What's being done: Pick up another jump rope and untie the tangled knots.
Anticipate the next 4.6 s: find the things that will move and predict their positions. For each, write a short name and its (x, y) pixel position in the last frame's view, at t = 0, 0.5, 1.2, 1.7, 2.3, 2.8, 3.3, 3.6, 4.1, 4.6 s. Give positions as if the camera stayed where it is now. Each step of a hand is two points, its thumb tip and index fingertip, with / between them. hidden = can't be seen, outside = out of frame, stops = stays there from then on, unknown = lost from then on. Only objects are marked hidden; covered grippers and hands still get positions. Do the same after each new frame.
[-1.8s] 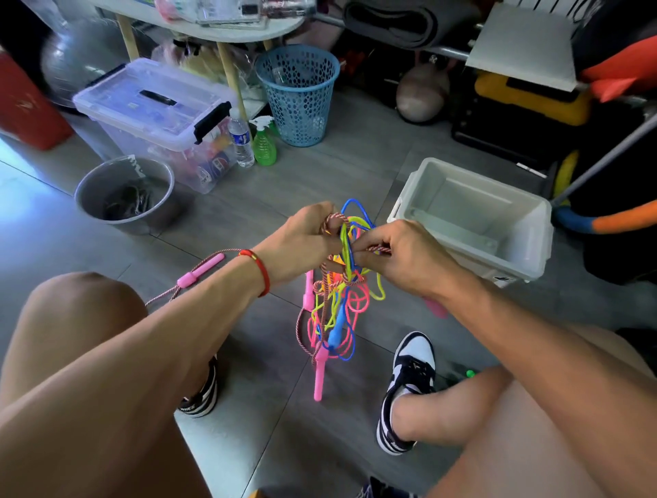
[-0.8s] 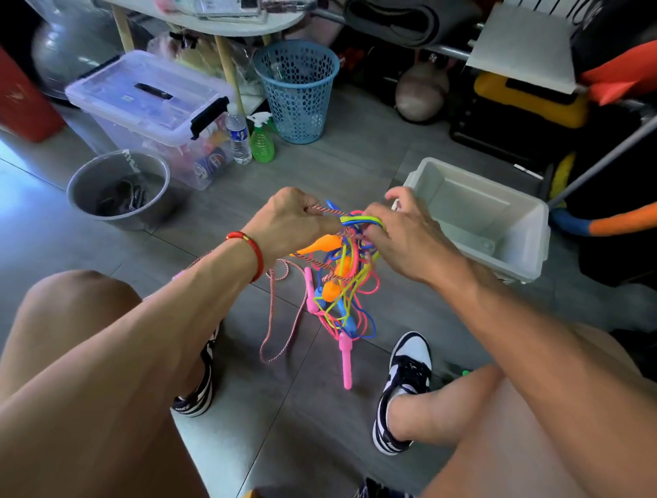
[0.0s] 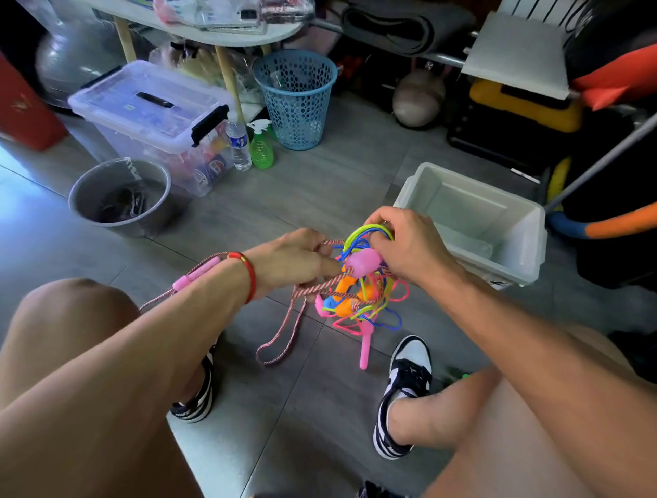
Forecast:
striped jump rope with pink handles: (320, 285) (330, 287) (296, 184) (270, 157) (306, 180) (311, 261) (333, 232) (301, 225) (289, 316) (293, 248)
tangled bundle of colorful jump ropes: (361, 287) (358, 290) (343, 262) (355, 251) (347, 301) (347, 280) (340, 279) (347, 258) (356, 287) (333, 259)
left hand: (335, 277)/(326, 264) (326, 298)/(321, 274) (288, 165)/(296, 192) (250, 134)/(256, 158) (284, 146)/(285, 187) (316, 243)/(313, 236) (326, 227)/(329, 242) (332, 204)/(309, 230) (346, 247)/(342, 249) (306, 192)/(313, 200)
right hand: (377, 234)/(367, 233) (393, 220)/(375, 213) (393, 239)/(395, 244) (409, 220)/(408, 223) (361, 260)/(373, 266) (353, 240)/(342, 238) (367, 258)/(353, 236) (372, 237)/(355, 209) (364, 235)/(367, 237) (368, 230)/(355, 209)

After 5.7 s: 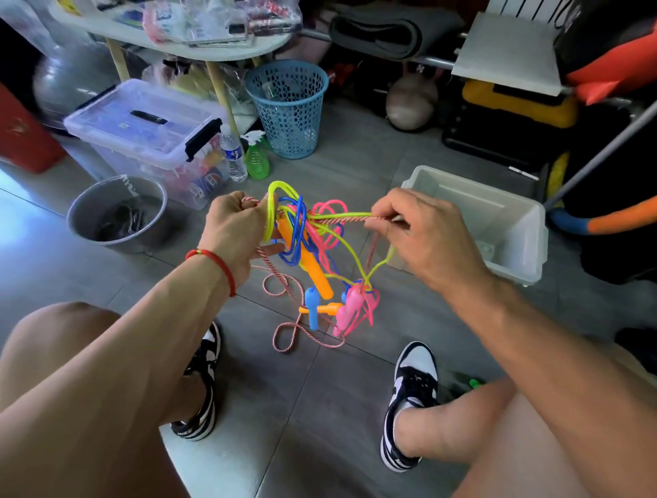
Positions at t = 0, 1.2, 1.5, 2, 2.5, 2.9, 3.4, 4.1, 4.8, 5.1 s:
striped jump rope with pink handles: (272, 262) (295, 282) (289, 316) (384, 311) (398, 285) (305, 329) (302, 330) (292, 324) (292, 329) (353, 259)
tangled bundle of colorful jump ropes: (313, 252) (330, 266) (336, 277) (338, 284) (339, 286) (332, 280) (338, 289) (331, 287) (324, 286) (327, 281)
left hand: (278, 195)/(254, 208) (318, 181)/(296, 211) (356, 261)/(336, 226) (347, 270)/(356, 236) (344, 246)/(339, 254) (332, 232)/(336, 237) (363, 270)/(345, 255) (347, 245)/(334, 259) (341, 241)/(324, 261) (332, 247)/(320, 257)
right hand: (367, 220)/(380, 216) (343, 250)/(348, 229) (354, 232)/(363, 247) (362, 250)/(367, 251) (373, 232)/(374, 238) (344, 262)/(356, 245) (351, 261)/(354, 246) (339, 264)/(360, 255) (338, 245)/(356, 248) (342, 262)/(354, 270)

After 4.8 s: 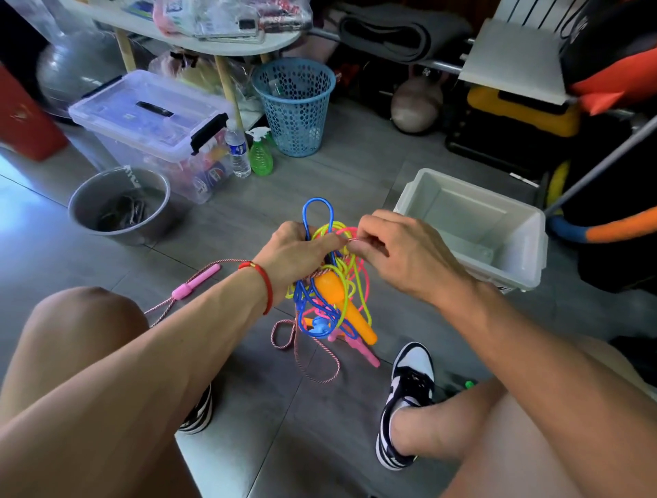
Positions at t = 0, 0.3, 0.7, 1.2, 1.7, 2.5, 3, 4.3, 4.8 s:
striped jump rope with pink handles: (298, 323) (360, 256) (372, 271) (376, 266) (379, 268) (363, 256) (358, 260) (399, 235) (420, 256)
tangled bundle of colorful jump ropes: (331, 282) (333, 278) (327, 276) (335, 284) (337, 293) (333, 299) (328, 302) (326, 297) (324, 294)
left hand: (349, 239)/(331, 258) (340, 244)/(326, 254) (340, 231)/(331, 247) (348, 250)/(337, 259) (349, 252)/(346, 267) (355, 252)/(343, 257) (345, 254)/(339, 264) (345, 237)/(332, 261) (338, 250)/(328, 260)
right hand: (346, 243)/(363, 246) (349, 259)/(361, 267) (361, 245)/(368, 267) (380, 244)/(394, 270) (357, 277)/(395, 256) (375, 247)/(385, 270) (379, 245)/(379, 268) (444, 193)/(428, 217) (472, 208)/(455, 227)

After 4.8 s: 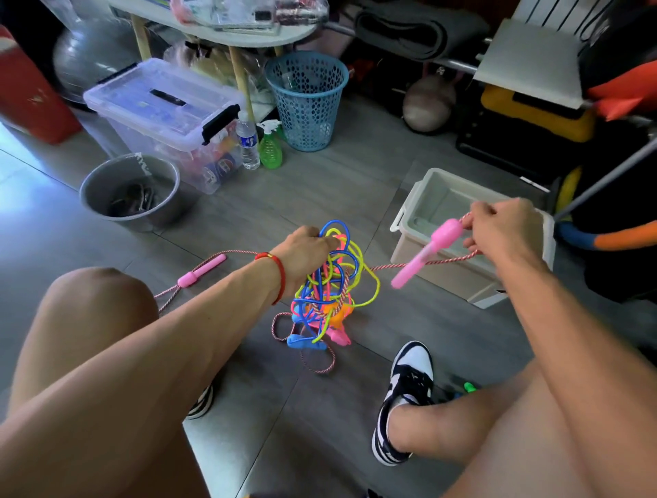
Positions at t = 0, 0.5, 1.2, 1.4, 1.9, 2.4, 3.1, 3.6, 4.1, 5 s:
striped jump rope with pink handles: (426, 255) (412, 293) (288, 314) (304, 321) (325, 251) (346, 192) (350, 244) (325, 223) (350, 253) (333, 230)
tangled bundle of colorful jump ropes: (328, 287) (334, 292) (383, 280) (396, 264) (378, 277) (330, 321) (345, 321) (369, 298) (352, 307) (351, 289)
left hand: (344, 244)/(334, 254) (355, 252)/(350, 257) (319, 237)/(335, 237) (358, 301)/(367, 290) (339, 225)/(340, 240) (332, 169)/(339, 188) (361, 258)/(348, 258) (292, 211)/(289, 189) (347, 244)/(345, 256) (356, 258)/(329, 239)
right hand: (481, 208)/(463, 227) (431, 250)/(426, 258) (394, 258)/(394, 226) (406, 247)/(407, 206) (409, 247)/(415, 247) (344, 260)/(346, 271) (346, 246)/(364, 259) (391, 244)/(383, 249) (362, 264)/(356, 245) (364, 243)/(355, 235)

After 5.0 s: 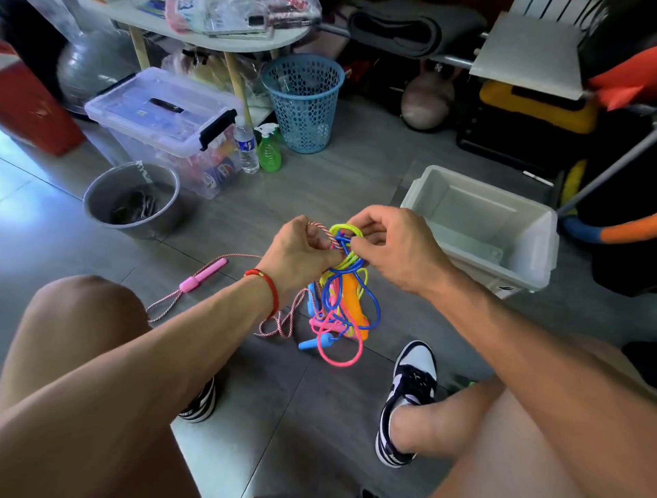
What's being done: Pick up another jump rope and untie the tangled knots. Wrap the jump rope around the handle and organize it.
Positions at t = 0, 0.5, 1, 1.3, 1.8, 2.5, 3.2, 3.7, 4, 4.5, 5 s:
striped jump rope with pink handles: (323, 231) (336, 229) (336, 227) (335, 228) (340, 229) (335, 229) (289, 250) (224, 299) (160, 287) (173, 298) (173, 260)
tangled bundle of colorful jump ropes: (344, 290) (345, 285) (349, 291) (355, 297) (354, 289) (358, 281) (378, 305) stops
left hand: (347, 258)/(320, 240) (344, 255)/(330, 241) (359, 257)/(328, 235) (356, 256)/(333, 235) (360, 254)/(332, 238) (345, 223)/(321, 231) (287, 225)/(262, 224) (218, 317)/(224, 319) (162, 306)/(170, 303) (158, 313)/(161, 308) (160, 273)/(162, 266)
right hand: (355, 243)/(345, 235) (351, 260)/(350, 239) (361, 243)/(367, 246) (351, 247)/(352, 244) (363, 248)/(352, 241) (349, 258)/(366, 235) (273, 263)/(278, 234) (221, 268)/(241, 284) (222, 264)/(224, 271) (218, 279)/(203, 276) (190, 265)/(195, 255)

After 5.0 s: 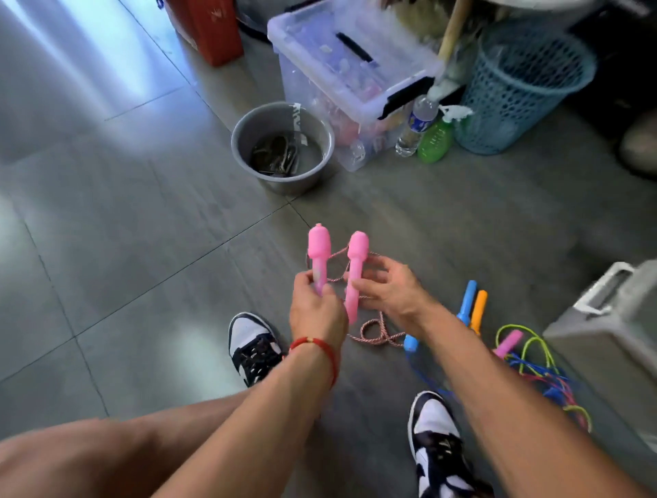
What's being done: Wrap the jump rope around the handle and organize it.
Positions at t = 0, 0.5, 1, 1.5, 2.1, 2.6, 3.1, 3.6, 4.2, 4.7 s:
striped jump rope with pink handles: (339, 269) outside outside outside outside (524, 274) (589, 423) outside (409, 210) (456, 233)
left hand: (328, 287)/(331, 277) (650, 434)/outside outside outside outside (477, 256)/(470, 250) (469, 358)/(460, 343) outside (369, 220)/(398, 228) (368, 242)/(380, 246)
right hand: (352, 279)/(357, 264) outside outside outside outside outside outside outside (621, 481)/outside outside

